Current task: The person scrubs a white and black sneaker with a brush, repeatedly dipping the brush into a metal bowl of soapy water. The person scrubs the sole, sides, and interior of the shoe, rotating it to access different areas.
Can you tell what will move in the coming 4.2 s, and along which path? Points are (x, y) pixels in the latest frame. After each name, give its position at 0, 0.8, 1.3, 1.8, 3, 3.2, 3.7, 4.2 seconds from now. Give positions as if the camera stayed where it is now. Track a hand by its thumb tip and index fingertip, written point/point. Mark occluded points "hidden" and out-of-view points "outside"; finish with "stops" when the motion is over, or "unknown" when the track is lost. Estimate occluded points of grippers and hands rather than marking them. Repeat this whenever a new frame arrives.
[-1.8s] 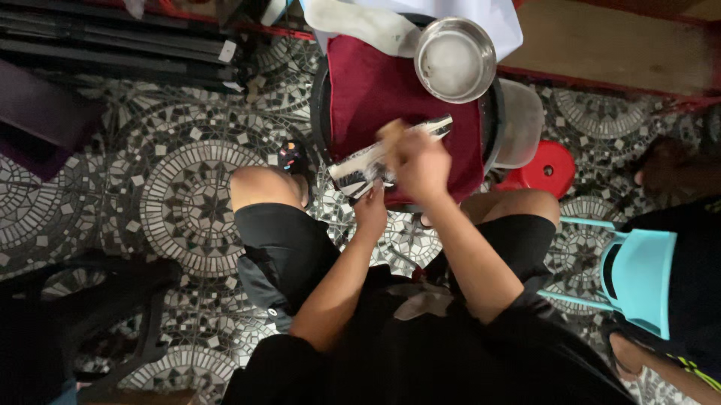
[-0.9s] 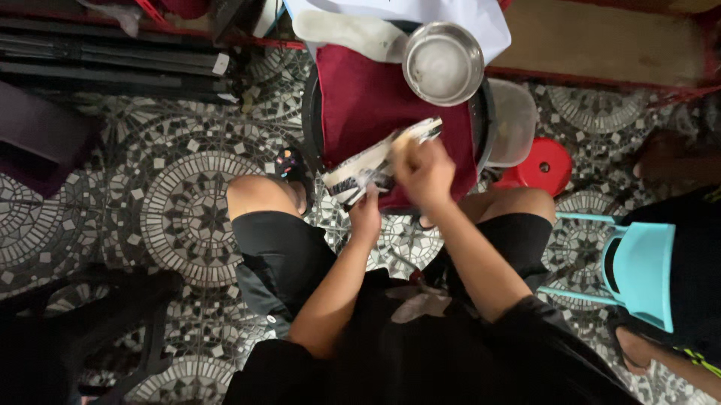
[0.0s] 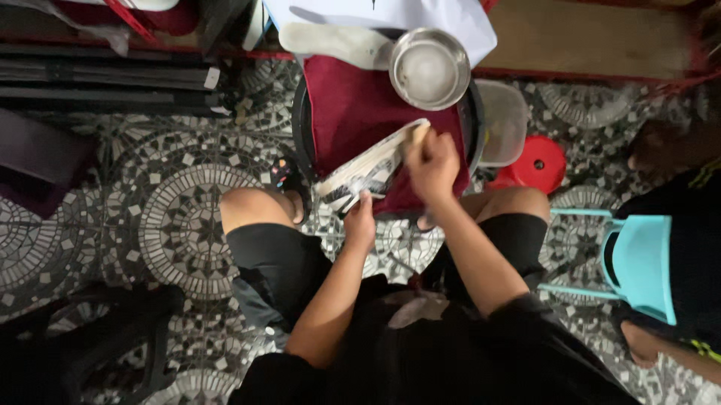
white and black sneaker: (372, 166) (371, 168) (373, 168) (369, 166) (367, 168) (378, 160) (381, 155) (381, 154)
wooden scrub brush: (417, 141) (423, 137) (396, 156) (373, 166) (366, 150) (336, 187) (325, 164) (337, 175)
right hand: (415, 141)/(424, 147) (418, 140)/(427, 144) (394, 162)/(401, 165) (373, 173)/(381, 175) (364, 162)/(372, 146) (342, 204)/(354, 196) (333, 184)/(341, 177) (341, 197)/(353, 187)

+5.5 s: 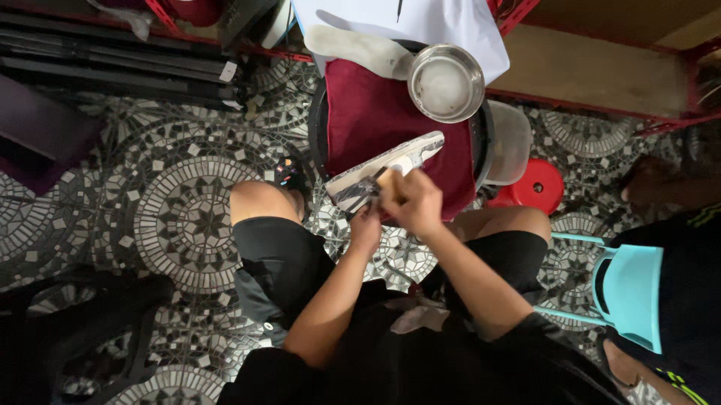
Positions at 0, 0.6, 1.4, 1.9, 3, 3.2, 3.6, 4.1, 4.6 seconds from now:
white and black sneaker: (382, 170) (381, 176) (377, 176) (383, 176) (388, 173) (370, 179) (386, 167) (381, 175) (380, 173)
wooden scrub brush: (389, 182) (409, 167) (384, 157) (407, 147) (342, 201) (375, 162) (365, 188) (413, 165) (412, 159)
right hand: (387, 188)/(394, 181) (408, 168)/(413, 176) (382, 171)/(390, 170) (405, 155)/(415, 161) (352, 225)/(361, 216) (375, 176)/(384, 178) (361, 199)/(373, 184) (411, 169)/(419, 176) (409, 169)/(419, 167)

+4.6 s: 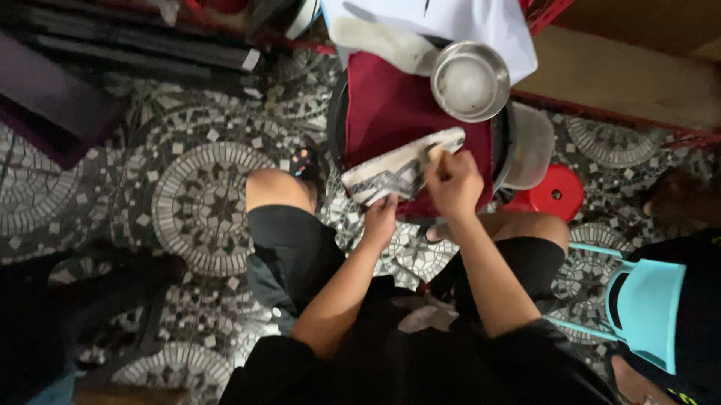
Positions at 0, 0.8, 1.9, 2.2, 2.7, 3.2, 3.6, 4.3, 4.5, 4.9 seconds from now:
white and black sneaker: (400, 169) (393, 174) (407, 161) (406, 162) (401, 167) (405, 161) (412, 149) (401, 142) (425, 152) (435, 166)
wooden scrub brush: (435, 156) (405, 160) (374, 179) (395, 183) (458, 146) (492, 181) (494, 184) (497, 179) (508, 177) (510, 175)
left hand: (397, 191)/(399, 201) (401, 197)/(405, 203) (401, 208)/(398, 208) (399, 190)/(405, 195) (401, 192)/(401, 200) (412, 181)/(407, 188) (441, 167)/(421, 171) (406, 164)/(395, 155) (400, 144)/(406, 151) (399, 110)/(424, 137)
right hand: (430, 166)/(441, 165) (408, 173)/(413, 167) (373, 198)/(382, 180) (388, 195)/(400, 183) (453, 151)/(463, 165) (490, 180)/(497, 182) (494, 181)/(503, 175) (505, 179)/(506, 173) (518, 177)/(510, 178) (525, 172)/(511, 172)

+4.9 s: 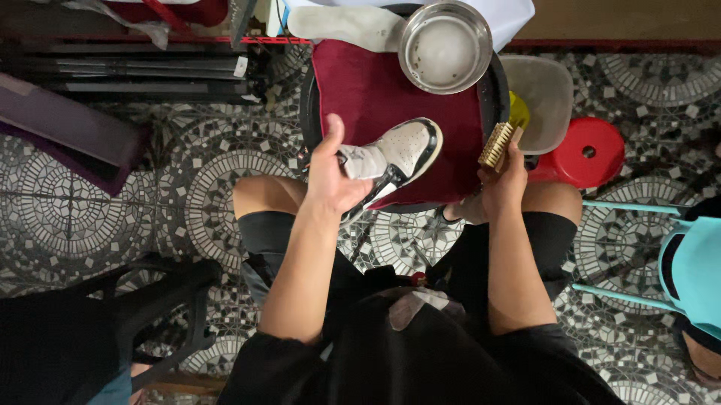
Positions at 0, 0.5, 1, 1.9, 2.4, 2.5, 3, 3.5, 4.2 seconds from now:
white and black sneaker: (386, 161) (374, 134) (375, 137) (370, 152) (372, 146) (369, 141) (372, 150) (380, 154) (397, 173)
wooden scrub brush: (499, 147) (486, 93) (445, 43) (443, 88) (413, 137) (403, 145) (415, 146) (410, 147) (422, 149)
left hand: (334, 110)/(371, 132) (337, 97)/(388, 107) (338, 120)/(383, 113) (293, 152)/(363, 130) (308, 145)/(383, 128) (308, 147)/(383, 125) (297, 161)/(365, 133) (320, 147)/(378, 131) (407, 204)/(379, 167)
right hand: (514, 142)/(501, 144) (480, 99)/(488, 90) (447, 55)/(459, 52) (442, 97)/(450, 81) (405, 149)/(426, 121) (393, 159)/(415, 132) (409, 157)/(428, 132) (407, 164)/(418, 135) (419, 162)/(432, 133)

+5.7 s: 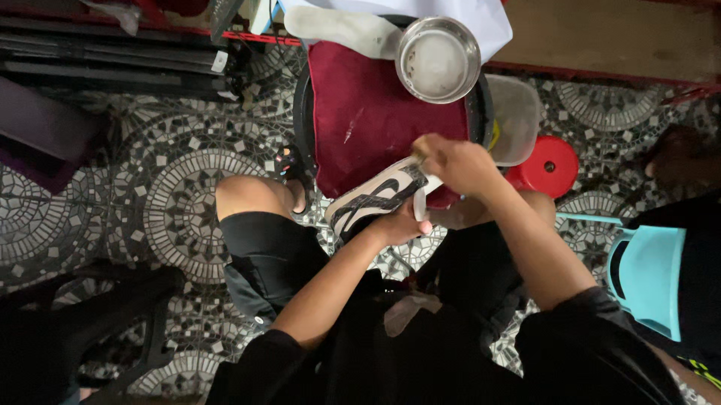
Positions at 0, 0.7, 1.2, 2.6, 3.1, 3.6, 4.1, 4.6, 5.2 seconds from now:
white and black sneaker: (385, 196) (381, 206) (405, 180) (381, 168) (382, 171) (382, 169) (379, 173) (382, 169) (382, 155)
wooden scrub brush: (424, 150) (388, 166) (339, 199) (418, 166) (444, 140) (434, 162) (415, 183) (424, 171) (426, 177)
left hand: (425, 232)/(424, 207) (429, 263)/(441, 205) (434, 252)/(426, 232) (329, 169)/(384, 153) (341, 203)/(382, 159) (317, 210)/(359, 166) (304, 209)/(347, 171) (299, 204)/(341, 172) (296, 200)/(336, 173)
right hand: (424, 164)/(424, 143) (388, 181)/(386, 162) (349, 213)/(345, 196) (413, 176)/(427, 154) (435, 155)/(456, 130) (422, 178)/(449, 150) (412, 197)/(432, 164) (422, 189)/(438, 156) (426, 178)/(444, 152)

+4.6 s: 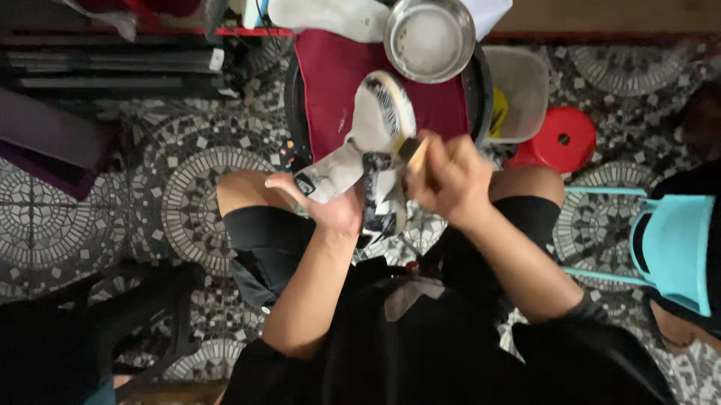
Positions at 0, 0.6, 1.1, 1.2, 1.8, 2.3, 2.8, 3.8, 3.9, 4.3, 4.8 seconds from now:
white and black sneaker: (373, 154) (371, 140) (368, 126) (362, 125) (379, 131) (375, 129) (353, 138) (350, 138) (347, 139) stops
wooden scrub brush: (411, 154) (415, 160) (396, 190) (404, 185) (441, 163) (452, 157) (384, 137) (359, 154) (363, 120) (354, 100) (354, 141)
left hand: (292, 196)/(331, 161) (288, 192)/(326, 162) (285, 173)/(322, 147) (282, 173)/(318, 150) (310, 105)/(355, 105) (405, 178)/(392, 174) (364, 169)/(359, 177) (315, 157)/(344, 177) (317, 155)/(342, 182) (325, 169)/(325, 173) (309, 155)/(338, 178)
right hand: (412, 173)/(423, 137) (416, 161)/(431, 132) (391, 208)/(405, 170) (407, 199)/(413, 169) (446, 160)/(446, 148) (456, 154)/(454, 142) (384, 156)/(393, 125) (361, 170)/(362, 147) (361, 134)/(369, 113) (353, 117)/(353, 93) (353, 147)/(351, 130)

